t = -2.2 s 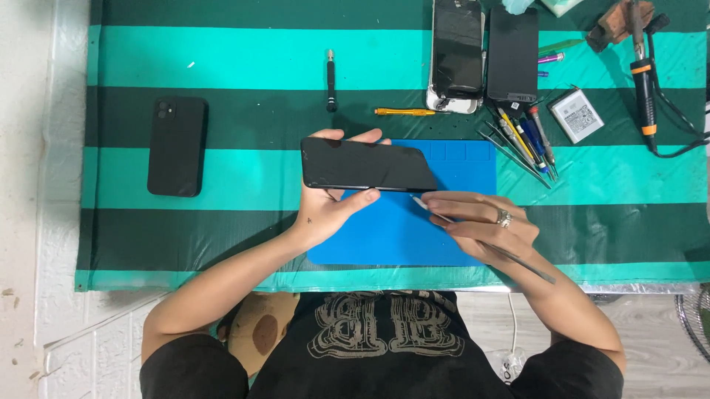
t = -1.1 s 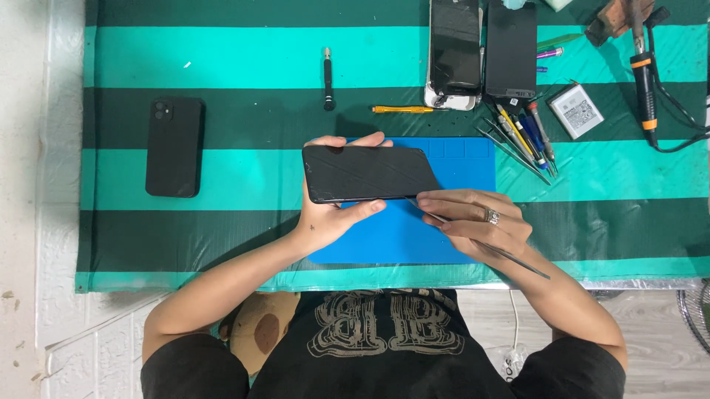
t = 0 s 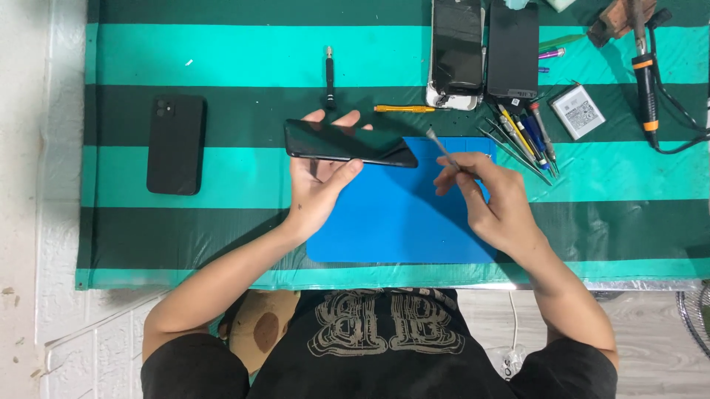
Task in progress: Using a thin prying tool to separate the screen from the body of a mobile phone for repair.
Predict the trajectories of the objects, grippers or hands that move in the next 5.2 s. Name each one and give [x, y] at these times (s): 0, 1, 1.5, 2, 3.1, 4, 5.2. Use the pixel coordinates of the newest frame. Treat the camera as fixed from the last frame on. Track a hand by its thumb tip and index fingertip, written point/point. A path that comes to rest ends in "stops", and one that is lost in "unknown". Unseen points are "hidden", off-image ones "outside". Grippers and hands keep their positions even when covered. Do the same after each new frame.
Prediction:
black smartphone with loose screen: [349, 144] [363, 194] [365, 203] [366, 212] [347, 170] [349, 184] [349, 158]
thin metal prying tool: [466, 175] [457, 175] [458, 173] [458, 171] [447, 206] [451, 205] [466, 183]
left hand: [363, 166]/[325, 116] [387, 225]/[368, 159] [389, 234]/[379, 174] [389, 247]/[384, 186] [378, 197]/[330, 134] [390, 206]/[336, 157] [356, 161]/[333, 114]
right hand: [463, 175]/[439, 164] [457, 171]/[424, 156] [458, 167]/[423, 158] [446, 166]/[422, 167] [411, 197]/[394, 190] [412, 196]/[403, 195] [436, 167]/[433, 164]

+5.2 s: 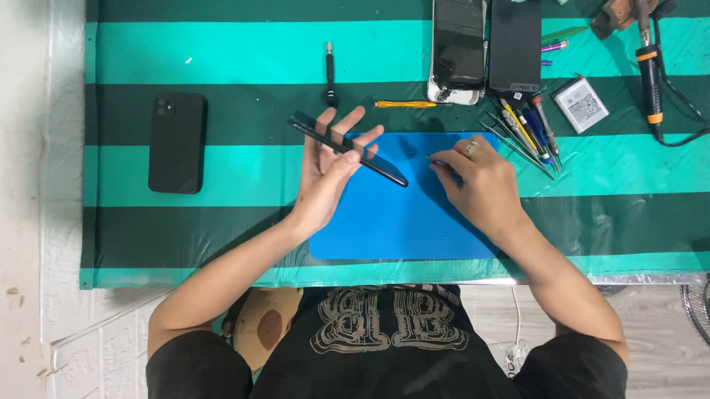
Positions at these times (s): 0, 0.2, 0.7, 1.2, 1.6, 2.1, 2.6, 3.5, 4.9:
black smartphone with loose screen: [349, 153] [365, 161] [367, 161] [381, 156] [384, 153] [386, 155] [386, 156] [361, 130] [376, 142]
thin metal prying tool: [468, 177] [468, 171] [488, 127] [490, 139] stops
left hand: [357, 156]/[333, 109] [367, 161]/[353, 117] [371, 167]/[359, 117] [400, 185]/[364, 109] [401, 201]/[364, 108] [404, 206]/[366, 110] [405, 205]/[367, 111] [370, 161]/[360, 104] [378, 164]/[375, 115]
right hand: [437, 161]/[434, 159] [441, 156]/[437, 154] [433, 155]/[428, 142] [404, 210]/[402, 178] [400, 215]/[398, 172] [407, 219]/[398, 171] [409, 217]/[395, 158] [405, 203]/[392, 174] [410, 197]/[404, 200]

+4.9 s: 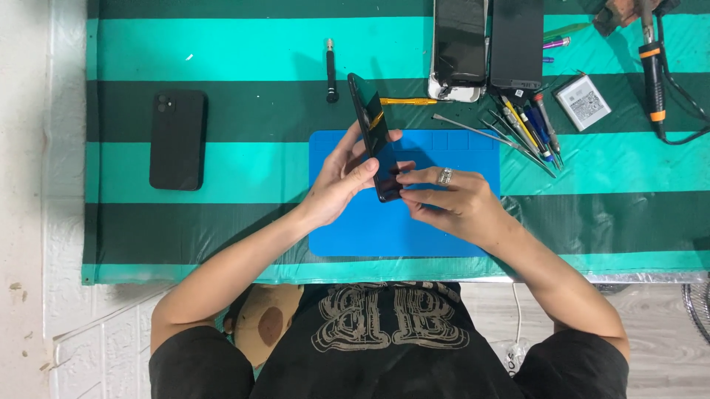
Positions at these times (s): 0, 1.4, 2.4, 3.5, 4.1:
black smartphone with loose screen: [375, 139] [362, 144] [368, 146] [354, 136] [357, 136]
left hand: [377, 161]/[375, 112] [385, 188]/[351, 110] [356, 156]/[372, 121] [380, 186]/[336, 102] [386, 191]/[338, 101]
right hand: [409, 194]/[403, 197] [395, 211]/[399, 189] [404, 194]/[404, 183] [402, 182]/[398, 179] [397, 202]/[396, 182]

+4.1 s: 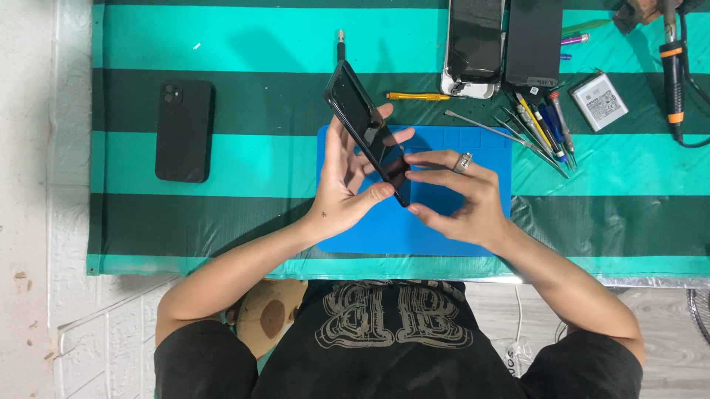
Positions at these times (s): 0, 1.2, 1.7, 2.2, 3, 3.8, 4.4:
black smartphone with loose screen: [368, 132] [385, 140] [382, 140] [382, 142] [392, 152] [429, 170] [428, 174]
left hand: [397, 189]/[350, 95] [408, 189]/[364, 101] [404, 189]/[359, 104] [403, 189]/[361, 107] [410, 201]/[375, 113] [417, 227]/[416, 142] [414, 221]/[406, 130]
right hand: [408, 201]/[407, 180] [416, 202]/[408, 171] [418, 202]/[409, 165] [415, 203]/[405, 168] [416, 197]/[422, 145] [422, 202]/[433, 139] [427, 214]/[467, 128]

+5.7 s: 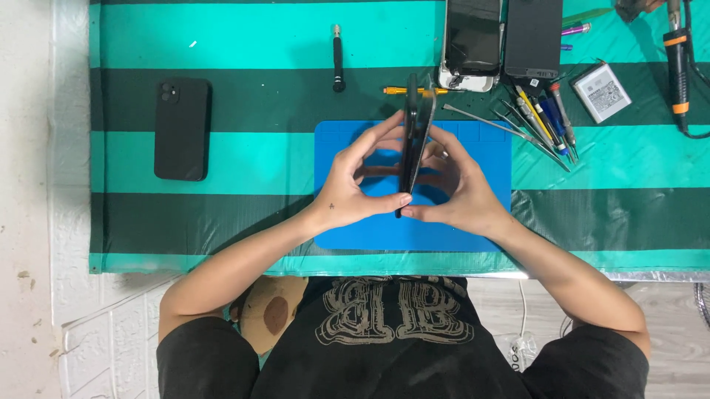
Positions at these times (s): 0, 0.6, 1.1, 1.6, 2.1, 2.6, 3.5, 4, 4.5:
black smartphone with loose screen: [414, 145] [414, 145] [414, 144] [419, 163] [421, 192] [415, 166] [410, 168] [410, 187] [405, 163]
left hand: [413, 197]/[402, 112] [409, 197]/[406, 113] [410, 186]/[399, 113] [411, 199]/[404, 112] [402, 199]/[405, 124] [403, 199]/[384, 98] [403, 206]/[401, 123] [405, 215]/[402, 135] [403, 201]/[402, 123]
right hand: [401, 217]/[417, 127] [399, 215]/[414, 126] [402, 207]/[409, 134] [406, 198]/[437, 132] [419, 199]/[432, 144] [405, 200]/[429, 135] [406, 206]/[425, 136] [407, 208]/[440, 145] [409, 199]/[420, 141]

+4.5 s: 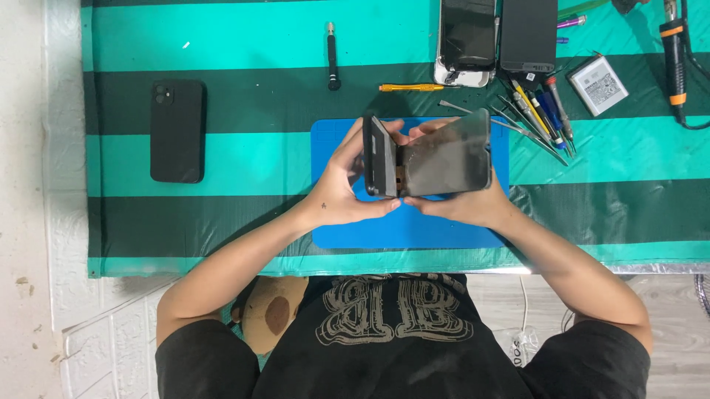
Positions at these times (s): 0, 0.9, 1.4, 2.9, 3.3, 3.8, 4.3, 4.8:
black smartphone with loose screen: [402, 161] [418, 187] [425, 154] [394, 139] stops
thin metal prying tool: [499, 123] hidden hidden [530, 114] [514, 120] [521, 130] stops
left hand: [401, 199]/[398, 121] [399, 148]/[421, 157] [396, 109]/[427, 109] [360, 94]/[375, 85] stops
right hand: [407, 196]/[417, 138] [442, 202]/[422, 146] [440, 148]/[403, 102] [537, 110]/[535, 102] [547, 141]/[536, 131] [574, 140]/[571, 126] [545, 117]/[542, 110] [537, 123]/[538, 117]

